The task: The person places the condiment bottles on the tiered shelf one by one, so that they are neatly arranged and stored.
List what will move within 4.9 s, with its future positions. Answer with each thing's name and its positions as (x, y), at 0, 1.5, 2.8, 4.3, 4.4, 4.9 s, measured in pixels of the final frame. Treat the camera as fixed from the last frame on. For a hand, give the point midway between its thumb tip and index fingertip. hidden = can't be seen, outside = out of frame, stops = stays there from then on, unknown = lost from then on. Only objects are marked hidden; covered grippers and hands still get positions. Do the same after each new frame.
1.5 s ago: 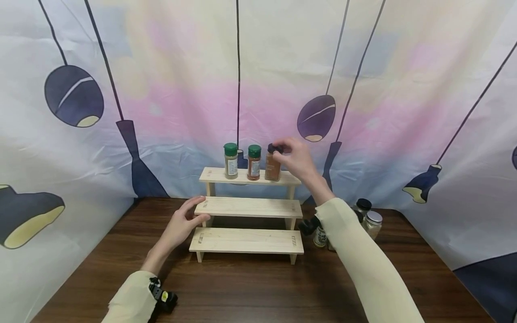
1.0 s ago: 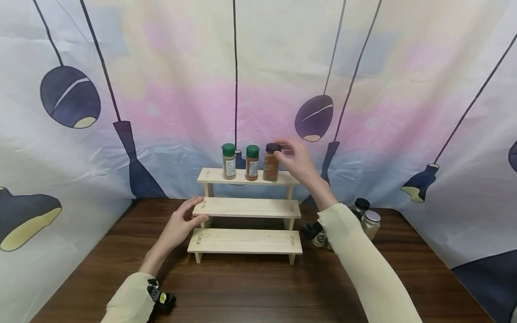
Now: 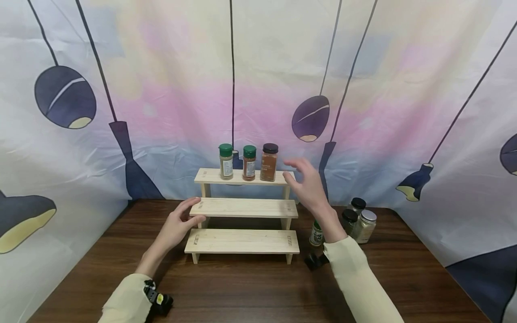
right hand: (277, 167) (295, 189) (347, 192) (352, 201) (351, 201) (353, 197)

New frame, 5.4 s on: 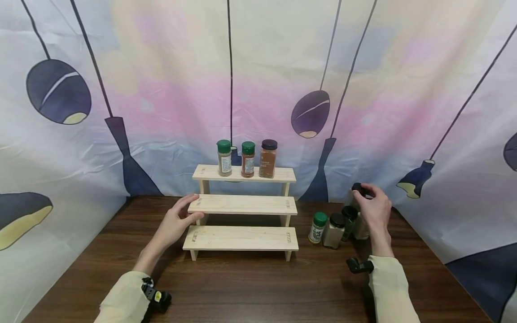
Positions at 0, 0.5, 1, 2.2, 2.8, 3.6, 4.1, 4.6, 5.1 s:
black-capped jar of grey spice: (353, 198) (347, 195) (341, 189) (306, 160) (293, 158) (289, 161) stops
right hand: (353, 187) (348, 183) (342, 177) (303, 145) (288, 142) (284, 146) (280, 146) (284, 145) (296, 159)

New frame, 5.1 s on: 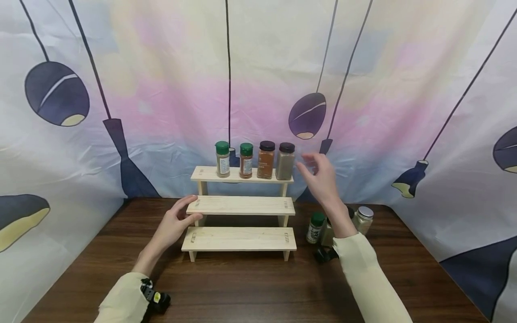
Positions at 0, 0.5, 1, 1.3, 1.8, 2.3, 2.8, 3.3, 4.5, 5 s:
green-capped bottle with white label: (314, 229) (314, 229) (314, 229) (314, 229) (314, 229) (314, 229) (314, 229) (315, 229) (307, 223) (298, 220)
right hand: (293, 160) (296, 175) (295, 186) (300, 194) (302, 200) (307, 209) (308, 216) (307, 219) (299, 213) (291, 210)

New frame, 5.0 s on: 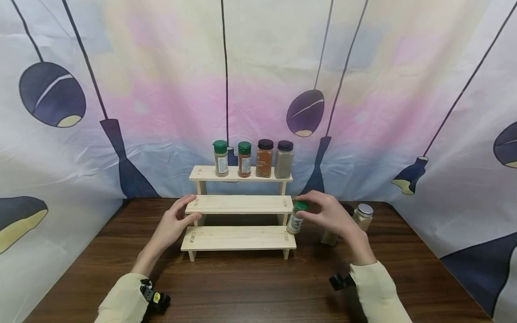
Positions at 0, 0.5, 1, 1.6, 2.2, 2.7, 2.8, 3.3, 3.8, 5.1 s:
green-capped bottle with white label: (296, 219) (281, 222) (266, 218) (248, 206) (223, 194) (206, 191) stops
right hand: (289, 209) (274, 212) (258, 208) (239, 195) (211, 184) (191, 180) (190, 180) (189, 179) (202, 179) (245, 196)

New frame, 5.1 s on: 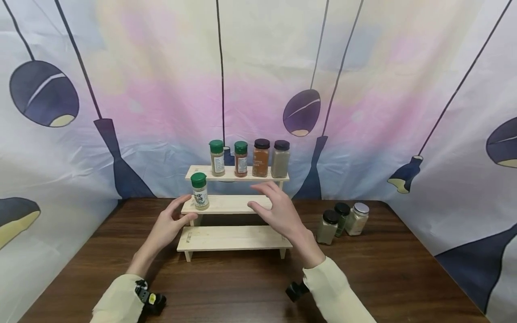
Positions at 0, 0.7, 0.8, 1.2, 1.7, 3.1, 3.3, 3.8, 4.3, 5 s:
right hand: (242, 196) (254, 202) (255, 203) (261, 206) (281, 201) (319, 212) (319, 214) (320, 216) (319, 216) (315, 213)

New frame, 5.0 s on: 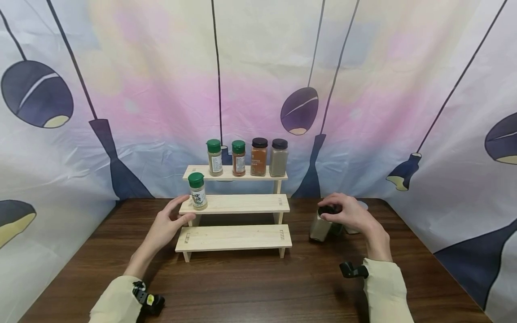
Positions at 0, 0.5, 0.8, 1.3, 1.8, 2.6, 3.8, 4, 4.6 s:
black-capped jar of beige spice: (322, 225) (318, 221) (314, 219) (303, 216) (299, 211) (265, 197) (224, 193) stops
right hand: (314, 212) (312, 207) (309, 206) (299, 203) (290, 197) (255, 186) (212, 181) stops

